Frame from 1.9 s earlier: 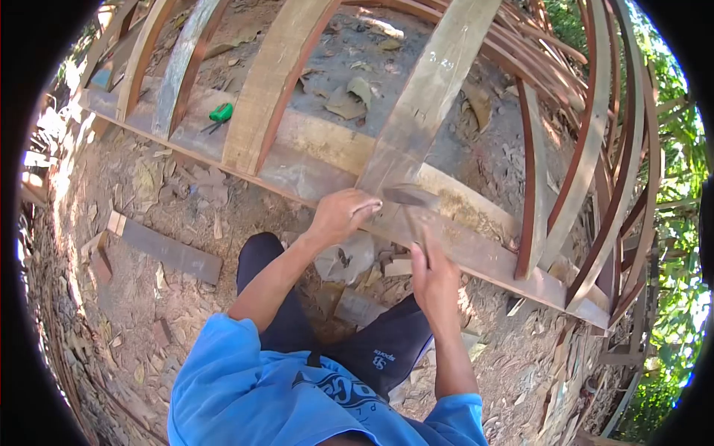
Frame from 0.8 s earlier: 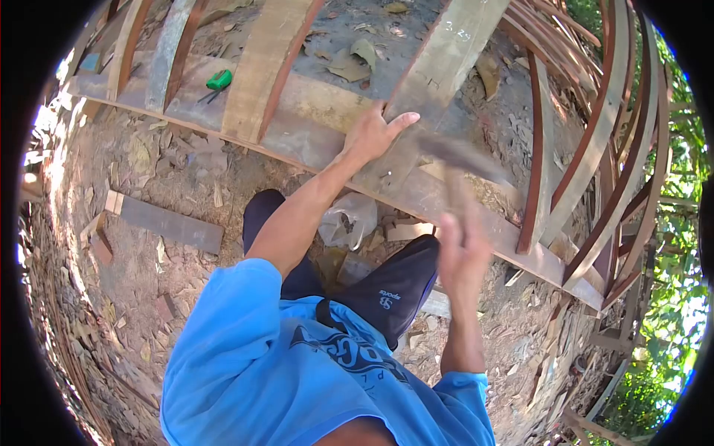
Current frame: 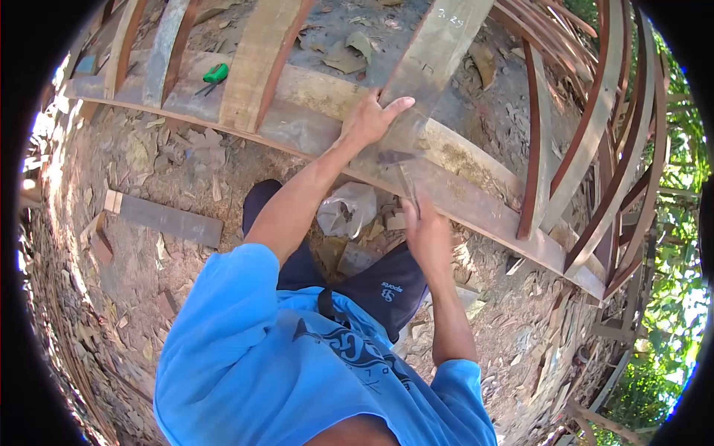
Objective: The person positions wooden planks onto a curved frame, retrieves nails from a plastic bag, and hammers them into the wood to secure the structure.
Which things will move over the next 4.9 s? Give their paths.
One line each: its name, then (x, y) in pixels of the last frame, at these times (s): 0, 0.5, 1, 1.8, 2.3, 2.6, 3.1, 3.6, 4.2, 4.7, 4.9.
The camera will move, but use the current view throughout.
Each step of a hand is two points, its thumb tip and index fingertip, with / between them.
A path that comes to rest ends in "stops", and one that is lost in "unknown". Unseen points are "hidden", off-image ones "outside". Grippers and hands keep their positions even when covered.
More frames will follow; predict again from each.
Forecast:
hammer with wooden handle: (406, 181) (428, 177) (404, 188) (495, 300) (529, 412) (418, 221) (401, 200) (411, 252) (515, 323) (492, 336) (493, 334)
left hand: (411, 102)/(384, 91) (410, 101)/(382, 92) (409, 102)/(384, 91) (411, 106)/(379, 94) (409, 100)/(383, 88) (419, 97)/(393, 87) (417, 103)/(392, 92) (419, 103)/(393, 86) (345, 211)/(338, 213) (342, 208)/(337, 210) (336, 203)/(337, 205)
right hand: (427, 206)/(434, 188) (436, 210)/(451, 189) (412, 207)/(425, 192) (472, 318)/(469, 325) (509, 402)/(496, 393) (407, 242)/(410, 239) (391, 218)/(396, 224) (403, 277)/(404, 277) (505, 317)/(504, 319) (481, 328)/(479, 332) (483, 324)/(480, 331)

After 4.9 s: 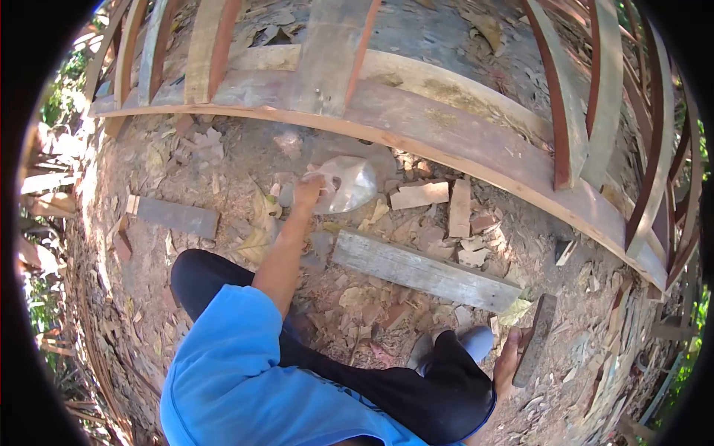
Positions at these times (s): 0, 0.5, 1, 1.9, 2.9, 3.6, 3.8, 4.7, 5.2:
hammer with wooden handle: (530, 340) (586, 266) (608, 216) (607, 227) stops
long wooden plank: (606, 84) (606, 84) (606, 84) (611, 30) (629, 72) (554, 8) (549, 3) (535, 30) (534, 28)
metal nail: hidden (348, 197) (467, 187) (538, 130) (542, 124) (479, 62) (441, 66) (464, 72) (480, 78)
left hand: (321, 178)/(325, 182) (347, 194)/(349, 185) (477, 182)/(464, 177) (543, 131)/(534, 127) (545, 131)/(536, 128) (482, 67)/(486, 76) (448, 73)/(454, 79) (466, 75)/(468, 82) (484, 84)/(476, 89)
right hand: (514, 324)/(511, 335) (574, 264)/(572, 272) (613, 225)/(615, 214) (607, 136)/(592, 140) (637, 129)/(616, 136) (564, 60)/(534, 75) (565, 58)/(532, 71) (537, 85)/(508, 94) (536, 88)/(509, 100)

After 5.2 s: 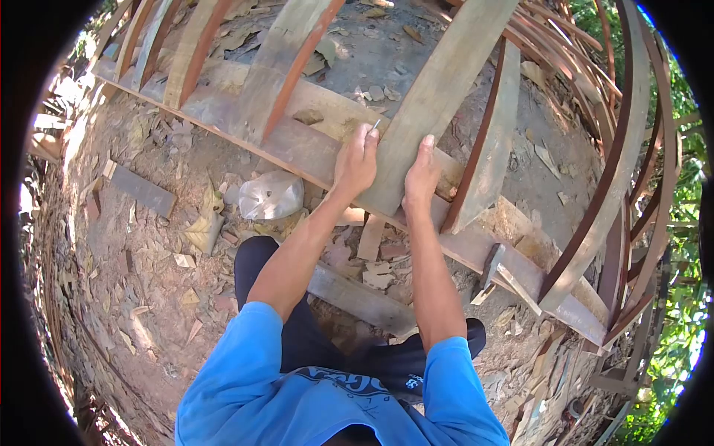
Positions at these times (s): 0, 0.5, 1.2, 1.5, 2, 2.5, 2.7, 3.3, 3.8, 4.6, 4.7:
long wooden plank: (446, 78) outside (456, 58) hidden hidden hidden hidden hidden hidden hidden hidden
metal nail: (375, 126) (371, 130) (369, 135) hidden hidden hidden hidden outside outside stops
left hand: (374, 132)/(372, 135) (372, 136)/(372, 137) (373, 140)/(368, 141) (315, 209)/(312, 204) (227, 342)/(229, 349) (243, 124)/(240, 133) (278, 116)/(268, 120) outside outside outside outside
right hand: (430, 137)/(409, 146) (423, 143)/(420, 145) (429, 142)/(454, 141) (467, 204)/(473, 202) (541, 196)/(506, 217) unknown

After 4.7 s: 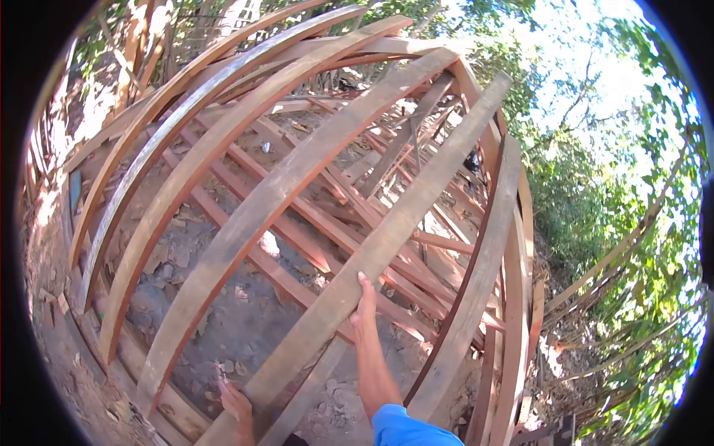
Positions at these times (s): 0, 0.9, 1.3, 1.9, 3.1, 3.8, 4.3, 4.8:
long wooden plank: (379, 248) (373, 259) (371, 264) (348, 305) (253, 405) stops
metal nail: (221, 375) (223, 376) (225, 378) hidden hidden hidden outside outside
left hand: (226, 380)/(229, 383) (226, 379)/(230, 382) (225, 377)/(230, 382) (138, 432)/(138, 429) unknown
right hand: (361, 275)/(357, 272) (361, 274)/(355, 270) (360, 274)/(354, 271) (231, 411)/(263, 413) unknown

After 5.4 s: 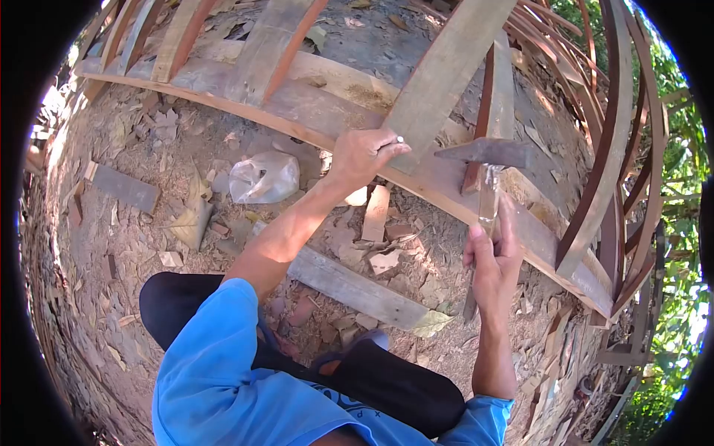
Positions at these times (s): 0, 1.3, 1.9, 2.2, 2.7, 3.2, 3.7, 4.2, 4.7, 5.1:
hammer with wooden handle: (489, 190) (463, 148) (447, 152) (443, 157) (445, 165) (446, 185) (470, 173) (433, 155) (432, 160) (495, 217)
left hand: (408, 148)/(394, 146) (410, 149)/(402, 145) (409, 148)/(400, 146) (401, 149)/(396, 134) (445, 96)/(414, 86) (443, 97)/(411, 94) (441, 93)/(405, 85) (443, 96)/(407, 87) (442, 105)/(406, 97) (440, 96)/(406, 90)
right hand: (473, 227)/(492, 196) (466, 187)/(472, 148) (451, 191)/(454, 154) (446, 190)/(448, 154) (447, 191)/(461, 158) (441, 199)/(454, 180) (458, 200)/(482, 175) (444, 192)/(447, 154) (439, 198)/(452, 174) (555, 237)/(528, 222)

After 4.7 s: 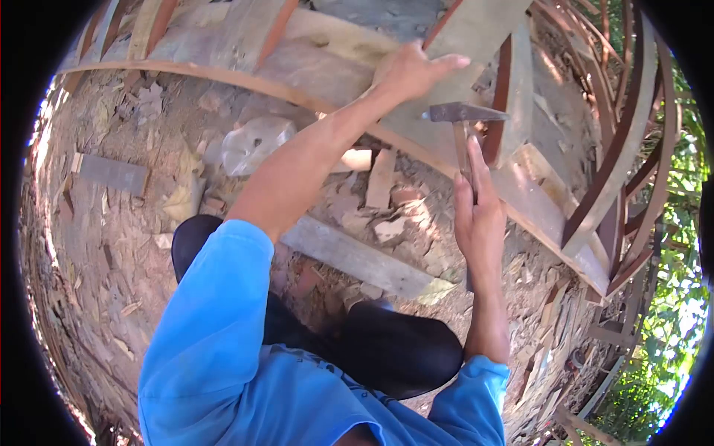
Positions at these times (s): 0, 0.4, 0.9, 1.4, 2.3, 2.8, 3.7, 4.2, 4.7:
hammer with wooden handle: (462, 143) (542, 235) (526, 189) (449, 154) (405, 256) hidden hidden hidden hidden
long wooden plank: (474, 39) (473, 29) (474, 29) (484, 29) (474, 22) stops
metal nail: hidden hidden hidden hidden hidden hidden (263, 151) (382, 186) (545, 229)
left hand: (467, 74)/(422, 61) (465, 65)/(423, 53) (463, 63)/(426, 53) (464, 73)/(425, 59) (204, 166)/(207, 169) (229, 160)/(232, 160) (243, 147)/(254, 135) (369, 173)/(364, 175) (553, 230)/(542, 228)
right hand: (465, 184)/(480, 157) (593, 261)/(565, 233) (612, 275)/(592, 247) (464, 196)/(476, 180) (381, 240)/(388, 232) (264, 149)/(267, 149) (269, 145)/(263, 158) (405, 193)/(392, 194) (610, 211)/(607, 205)

